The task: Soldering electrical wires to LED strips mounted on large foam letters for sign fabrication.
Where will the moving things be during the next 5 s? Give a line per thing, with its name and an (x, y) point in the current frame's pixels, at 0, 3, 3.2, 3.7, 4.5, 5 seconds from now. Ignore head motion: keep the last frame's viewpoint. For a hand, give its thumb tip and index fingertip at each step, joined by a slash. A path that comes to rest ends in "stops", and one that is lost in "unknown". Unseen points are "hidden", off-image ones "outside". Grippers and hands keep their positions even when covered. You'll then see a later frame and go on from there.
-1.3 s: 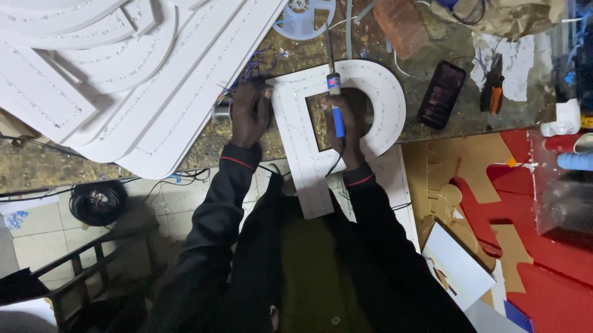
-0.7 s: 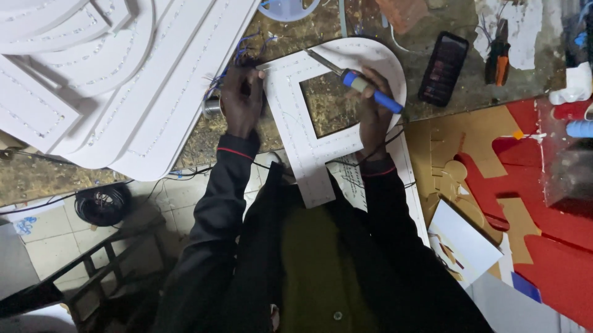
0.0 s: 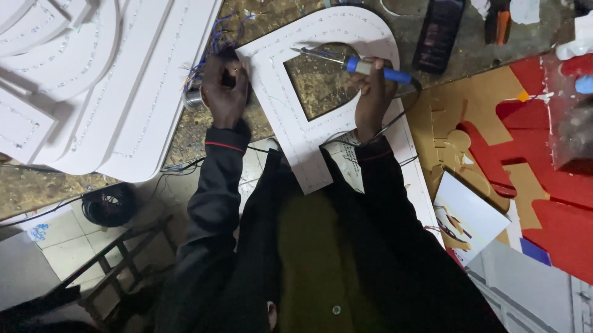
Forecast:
blue-handled soldering iron: (359, 67) hidden hidden (425, 66) (418, 62) (413, 59)
white foam letter P with LED strips: (313, 88) (305, 108) stops
left hand: (237, 67)/(234, 75) (248, 74)/(246, 78) (248, 74)/(245, 81) (240, 78)/(241, 87) stops
right hand: (381, 61)/(364, 60) (404, 70)/(399, 91) (410, 67)/(396, 72) (404, 61)/(395, 89) (392, 59)/(389, 79) (398, 55)/(381, 61)

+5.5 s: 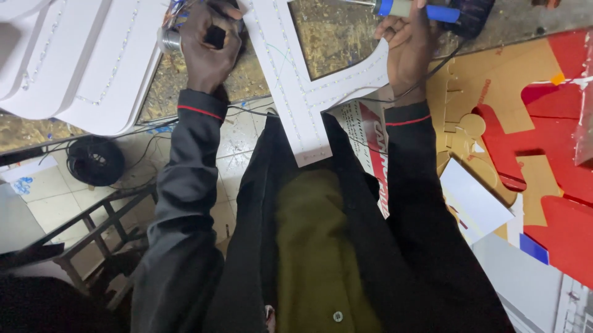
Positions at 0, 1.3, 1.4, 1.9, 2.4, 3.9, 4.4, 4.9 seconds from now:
blue-handled soldering iron: (397, 7) (360, 9) (355, 10) (341, 12) (337, 14) stops
left hand: (228, 23)/(231, 33) (231, 5)/(228, 11) (232, 10)/(228, 17) (248, 29)/(241, 32) stops
right hand: (419, 5)/outside outside outside outside/(348, 2) outside/(343, 4) outside/(345, 6) stops

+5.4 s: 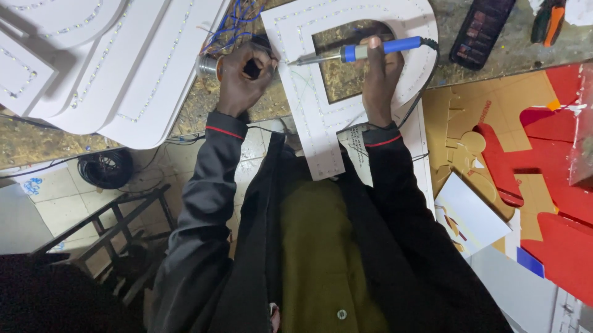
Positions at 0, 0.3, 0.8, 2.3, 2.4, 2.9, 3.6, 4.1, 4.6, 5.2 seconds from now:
blue-handled soldering iron: (356, 53) (357, 51) (356, 51) (360, 52) (360, 50) (363, 51) (379, 44) (389, 46) (391, 45) (389, 50)
left hand: (275, 60)/(268, 65) (274, 60)/(269, 66) (276, 60)/(269, 65) (277, 60)/(274, 64) (277, 61)/(272, 65) (277, 61)/(272, 64) (265, 65)/(261, 63) (241, 27)/(256, 27) (259, 52)/(271, 41) (262, 36)/(269, 25)
right hand: (374, 38)/(370, 46) (375, 37)/(367, 44) (376, 37)/(375, 36) (381, 37)/(367, 45) (381, 36)/(363, 46) (386, 40)/(377, 36) (406, 36)/(387, 37) (413, 46)/(398, 38) (416, 45)/(399, 39) (415, 52)/(398, 43)

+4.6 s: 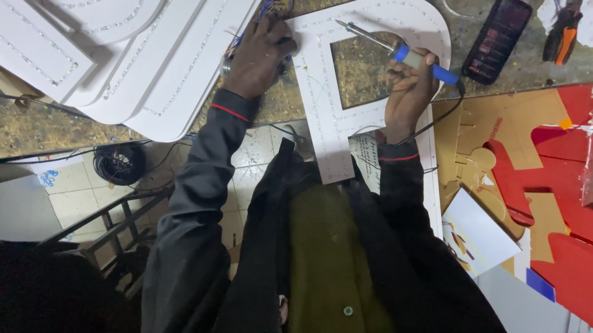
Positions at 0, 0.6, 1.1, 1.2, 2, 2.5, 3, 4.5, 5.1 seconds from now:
blue-handled soldering iron: (406, 56) (404, 61) (406, 65) (406, 63) (386, 83) (375, 83) (368, 83) (375, 83) (380, 83)
short blue wire: hidden (292, 38) (296, 45) (297, 46) (302, 56) (300, 59) (300, 61) (295, 57) (296, 57)
left hand: (280, 58)/(291, 49) (285, 41)/(292, 32) outside (272, 1)/(265, 4) (296, 52)/(302, 57) (292, 53)/(298, 59) (292, 55)/(299, 56) (299, 55)/(301, 50) (299, 56)/(301, 52)
right hand: (431, 57)/(414, 51) (430, 63)/(413, 55) (432, 68)/(416, 58) (430, 68)/(414, 61) (409, 83)/(395, 79) (398, 81)/(387, 81) (388, 84)/(379, 82) (397, 85)/(385, 80) (404, 85)/(391, 81)

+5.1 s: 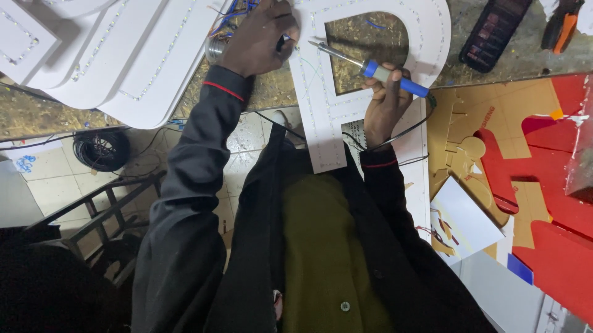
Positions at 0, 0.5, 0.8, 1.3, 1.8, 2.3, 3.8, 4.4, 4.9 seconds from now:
blue-handled soldering iron: (374, 70) (379, 67) (380, 69) (379, 69) (389, 61) (388, 60) (376, 82) (363, 78) (360, 77)
left hand: (289, 38)/(291, 33) (288, 40)/(288, 32) (289, 39)/(289, 31) (291, 42)/(289, 27) outside (253, 13)/outside (289, 37)/(297, 42) stops
right hand: (399, 73)/(385, 67) (401, 72)/(389, 65) (403, 72)/(390, 65) (404, 71)/(390, 64) (415, 66)/(399, 58) (415, 64)/(398, 56) (398, 84)/(386, 78) (385, 79)/(375, 76) (378, 79)/(372, 73)

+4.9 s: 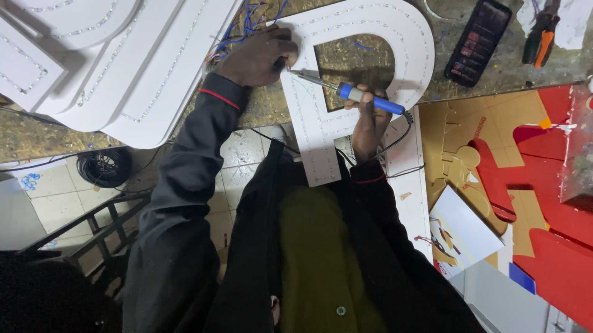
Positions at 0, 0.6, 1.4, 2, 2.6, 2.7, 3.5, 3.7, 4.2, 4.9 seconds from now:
blue-handled soldering iron: (350, 93) (349, 94) (349, 95) (349, 93) (357, 92) (359, 93) (361, 93) (361, 93) (373, 91) (376, 89)
right hand: (367, 94)/(361, 89) (366, 96)/(363, 90) (365, 98)/(363, 93) (365, 97)/(363, 92) (379, 97)/(369, 90) (379, 97)/(370, 91) (381, 97)/(372, 92) (382, 96)/(372, 91) (396, 95)/(381, 88) (399, 96)/(384, 87)

